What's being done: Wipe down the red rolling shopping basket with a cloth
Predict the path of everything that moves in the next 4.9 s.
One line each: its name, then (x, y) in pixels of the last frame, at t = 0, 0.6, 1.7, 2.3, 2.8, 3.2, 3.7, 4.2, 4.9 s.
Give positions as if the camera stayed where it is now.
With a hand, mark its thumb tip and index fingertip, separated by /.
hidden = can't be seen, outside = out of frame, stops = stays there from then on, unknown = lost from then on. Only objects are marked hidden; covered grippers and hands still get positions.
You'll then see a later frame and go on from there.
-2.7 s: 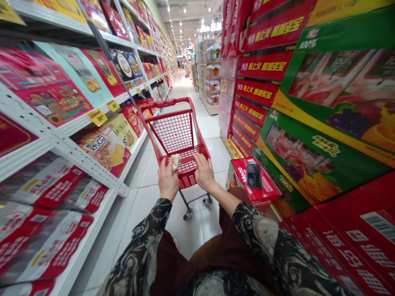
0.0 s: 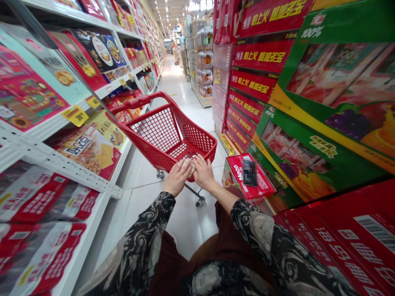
red rolling shopping basket: (171, 141) (170, 142) (171, 147) (169, 148) (167, 148) (167, 148) (165, 144) (161, 148) (163, 148)
small white cloth: (190, 166) (187, 160) (175, 155) (167, 154) (156, 150) (164, 151) (165, 151) (146, 150) (165, 152)
left hand: (185, 173)/(192, 166) (183, 167)/(188, 160) (171, 162)/(175, 154) (162, 160)/(166, 152) (152, 157)/(155, 149) (159, 159)/(164, 150) (160, 156)/(163, 150) (144, 154)/(145, 147) (162, 157)/(164, 150)
right hand: (197, 170)/(193, 160) (198, 172)/(194, 164) (201, 168)/(197, 160) (204, 169)/(200, 161) (204, 170)/(200, 162) (204, 170)/(200, 162) (205, 164)/(201, 158) (201, 164)/(200, 153) (203, 165)/(199, 153)

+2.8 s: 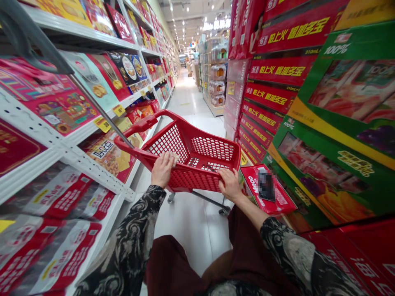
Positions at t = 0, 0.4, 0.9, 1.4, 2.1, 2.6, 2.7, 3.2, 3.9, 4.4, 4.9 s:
small white cloth: (175, 158) (182, 159) (183, 159) (166, 157) (183, 160) (191, 161) (199, 163) (199, 160) (210, 159) (226, 166) (225, 169)
left hand: (170, 165)/(174, 157) (177, 166)/(181, 158) (178, 164)/(181, 158) (163, 161)/(165, 154) (180, 165)/(181, 158) (187, 166)/(190, 159) (194, 168)/(197, 161) (192, 168)/(197, 157) (205, 166)/(203, 152) (187, 174)/(189, 160) (189, 174)/(190, 160)
right hand: (221, 181)/(217, 172) (220, 180)/(216, 172) (221, 174)/(217, 168) (217, 174)/(216, 162) (219, 174)/(215, 162) (220, 175)/(216, 162) (220, 175)/(216, 162) (219, 175)/(217, 161) (214, 169)/(210, 156) (231, 172)/(224, 163) (228, 172)/(222, 162)

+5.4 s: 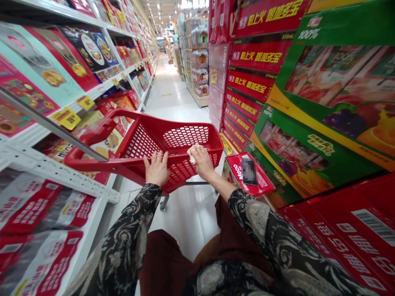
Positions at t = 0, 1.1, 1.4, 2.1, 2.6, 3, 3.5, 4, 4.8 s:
small white cloth: (192, 155) (209, 150) (192, 157) (186, 157) (190, 158) (205, 152) (194, 154) (197, 152) (197, 153)
right hand: (197, 160)/(191, 150) (212, 156)/(208, 145) (197, 162)/(189, 154) (192, 165)/(184, 156) (194, 162)/(188, 152) (208, 158)/(203, 148) (200, 162)/(190, 154) (202, 158)/(195, 150) (202, 161)/(195, 156)

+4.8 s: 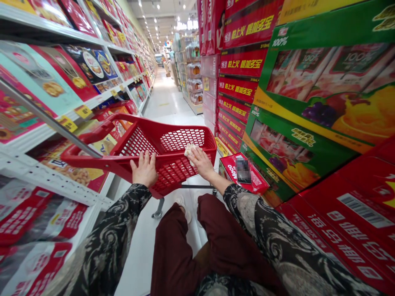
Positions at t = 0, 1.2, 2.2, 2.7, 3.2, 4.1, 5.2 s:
small white cloth: (190, 153) (205, 161) (194, 161) (189, 165) (185, 179) (183, 179) (187, 165)
left hand: (156, 169)/(154, 153) (169, 170)/(168, 154) (176, 182)/(177, 166) (173, 183)/(174, 167) (185, 180)/(187, 169) (187, 180)/(187, 174) (176, 172)/(176, 169)
right hand: (194, 161)/(187, 156) (209, 171)/(202, 166) (200, 168)/(192, 160) (193, 175)/(186, 170) (187, 182)/(178, 172) (182, 186)/(180, 166) (191, 169)/(182, 163)

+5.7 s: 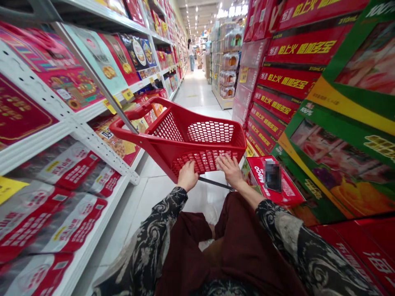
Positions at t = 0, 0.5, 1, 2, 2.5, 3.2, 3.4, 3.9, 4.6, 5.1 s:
small white cloth: (219, 161) (222, 164) (205, 151) (189, 154) (188, 159) (176, 160) (152, 147) (150, 155) (154, 157) (168, 154)
left hand: (195, 172)/(196, 161) (199, 176)/(198, 164) (193, 174)/(194, 161) (179, 170)/(178, 156) (171, 175)/(169, 159) (159, 176)/(157, 160) (154, 174)/(152, 158) (146, 174)/(143, 157) (143, 178)/(139, 161) (159, 175)/(157, 158)
right hand: (225, 165)/(217, 159) (226, 168)/(218, 162) (210, 156)/(201, 150) (195, 159)/(186, 153) (189, 166)/(180, 162) (176, 166)/(166, 163) (159, 154)/(147, 149) (153, 161)/(142, 159) (157, 163)/(145, 159) (172, 162)/(162, 157)

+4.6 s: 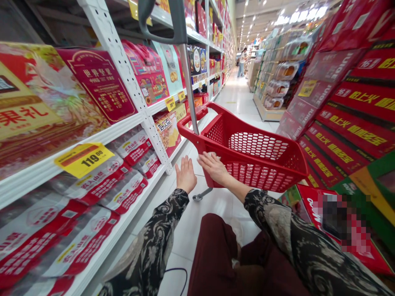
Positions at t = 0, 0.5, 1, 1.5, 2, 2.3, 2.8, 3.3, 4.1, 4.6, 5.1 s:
small white cloth: (205, 159) (216, 159) (231, 157) (244, 158) (254, 174) (270, 166) (287, 171) (289, 183) (308, 164) (295, 162) (286, 165)
left hand: (192, 175)/(190, 159) (206, 177)/(207, 160) (222, 173)/(223, 158) (233, 174)/(234, 159) (245, 181)/(250, 165) (253, 181)/(258, 166) (264, 186)/(269, 170) (270, 189)/(276, 174) (242, 165)/(242, 150) (243, 168)/(244, 152) (243, 170)/(244, 154)
right hand: (206, 165)/(197, 159) (219, 167)/(211, 160) (234, 164)/(226, 157) (248, 167)/(240, 159) (258, 180)/(249, 173) (274, 174)/(267, 164) (291, 181)/(284, 170) (294, 192)/(286, 180) (306, 175)/(307, 158) (298, 173)/(293, 158) (284, 179)/(285, 163)

